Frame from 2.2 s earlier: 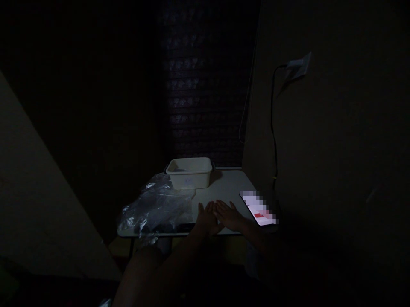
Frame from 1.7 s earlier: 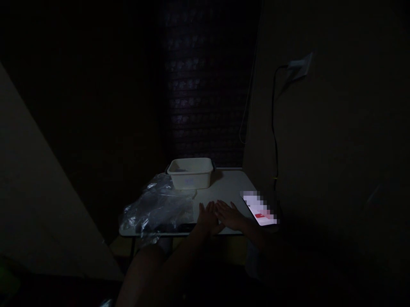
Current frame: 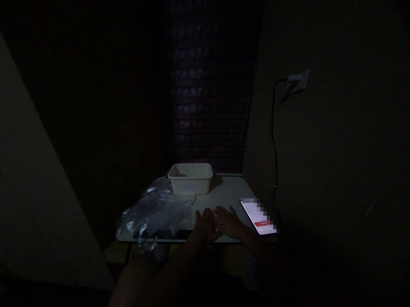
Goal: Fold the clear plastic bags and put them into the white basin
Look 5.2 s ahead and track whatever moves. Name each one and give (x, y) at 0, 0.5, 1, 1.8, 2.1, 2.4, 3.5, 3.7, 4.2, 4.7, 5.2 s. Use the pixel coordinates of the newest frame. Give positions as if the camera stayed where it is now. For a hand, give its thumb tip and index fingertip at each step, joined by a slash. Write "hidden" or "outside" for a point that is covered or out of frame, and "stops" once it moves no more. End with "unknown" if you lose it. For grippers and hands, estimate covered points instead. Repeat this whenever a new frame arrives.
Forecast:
left hand: (224, 230)/(214, 212) (224, 231)/(215, 211) (221, 230)/(212, 209) (221, 230)/(214, 211) (221, 229)/(214, 210) (223, 233)/(216, 214) (224, 232)/(215, 212) (224, 231)/(214, 211) (223, 231)/(211, 212) (207, 227)/(207, 225) (208, 213)/(211, 212)

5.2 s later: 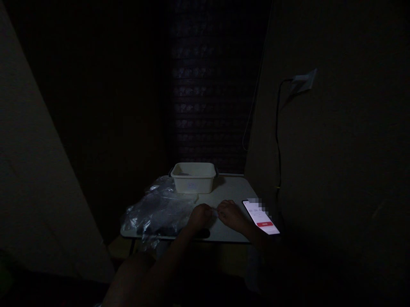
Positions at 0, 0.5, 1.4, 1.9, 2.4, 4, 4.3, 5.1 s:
small folded clear plastic bag: (215, 212) (211, 205) (209, 168) (203, 188) (203, 187) hidden hidden hidden
clear plastic bag: (184, 211) (184, 211) (184, 211) (184, 211) (184, 211) (187, 213) (201, 219) (215, 203)
left hand: (211, 212)/(213, 211) (204, 199)/(203, 202) (188, 189)/(190, 189) (187, 198)/(188, 198) (186, 195)/(187, 195) (190, 199)/(193, 201) (206, 213)/(207, 204) (208, 197)/(207, 196)
right hand: (219, 214)/(217, 213) (214, 198)/(214, 200) (212, 167)/(212, 168) (204, 182)/(204, 180) (206, 178)/(205, 178) unknown

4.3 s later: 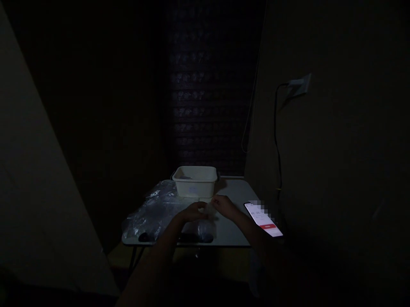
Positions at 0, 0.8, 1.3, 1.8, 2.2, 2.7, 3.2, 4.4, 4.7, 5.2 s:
clear plastic bag: (204, 223) (218, 207) (218, 213) (223, 206) (225, 198) (223, 207) (224, 215) (221, 216) stops
left hand: (208, 217)/(209, 208) (210, 201)/(209, 199) (211, 201)/(211, 202) (205, 204)/(201, 206) (204, 193)/(203, 195) (196, 215)/(203, 214) (210, 220)/(207, 220) (238, 262)/(240, 235) (236, 258)/(238, 242) (238, 256)/(238, 246)
right hand: (212, 204)/(210, 206) (228, 193)/(227, 196) (225, 199)/(227, 203) (232, 194)/(231, 196) (237, 186)/(234, 189) (240, 221)/(235, 222) unknown

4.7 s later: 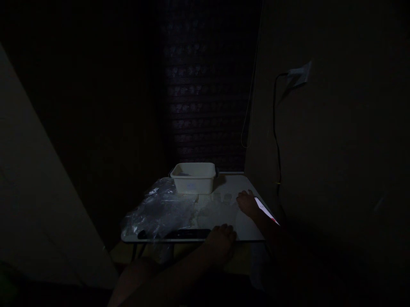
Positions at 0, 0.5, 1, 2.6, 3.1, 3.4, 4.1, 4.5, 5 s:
left hand: (235, 252)/(237, 237) (236, 250)/(237, 240) (236, 236)/(233, 223) (246, 237)/(242, 227) (227, 225)/(220, 223) (214, 222)/(210, 221) unknown
right hand: (240, 201)/(239, 203) (240, 201)/(238, 204) (233, 201)/(232, 201) (232, 207)/(233, 208) (225, 212)/(224, 213) (223, 210)/(225, 215) (235, 210)/(233, 211) (234, 221)/(236, 220) (235, 219)/(235, 218)

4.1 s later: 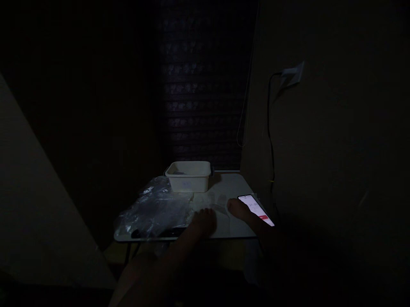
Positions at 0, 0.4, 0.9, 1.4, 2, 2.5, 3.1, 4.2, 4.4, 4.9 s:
right hand: (230, 208)/(228, 210) (229, 219)/(230, 218) (229, 217)/(229, 216) (231, 217)/(231, 217) (229, 210)/(226, 203) (224, 220)/(222, 208) (226, 219)/(225, 207) (222, 217)/(215, 212) (223, 218)/(216, 213) (221, 221)/(219, 221)

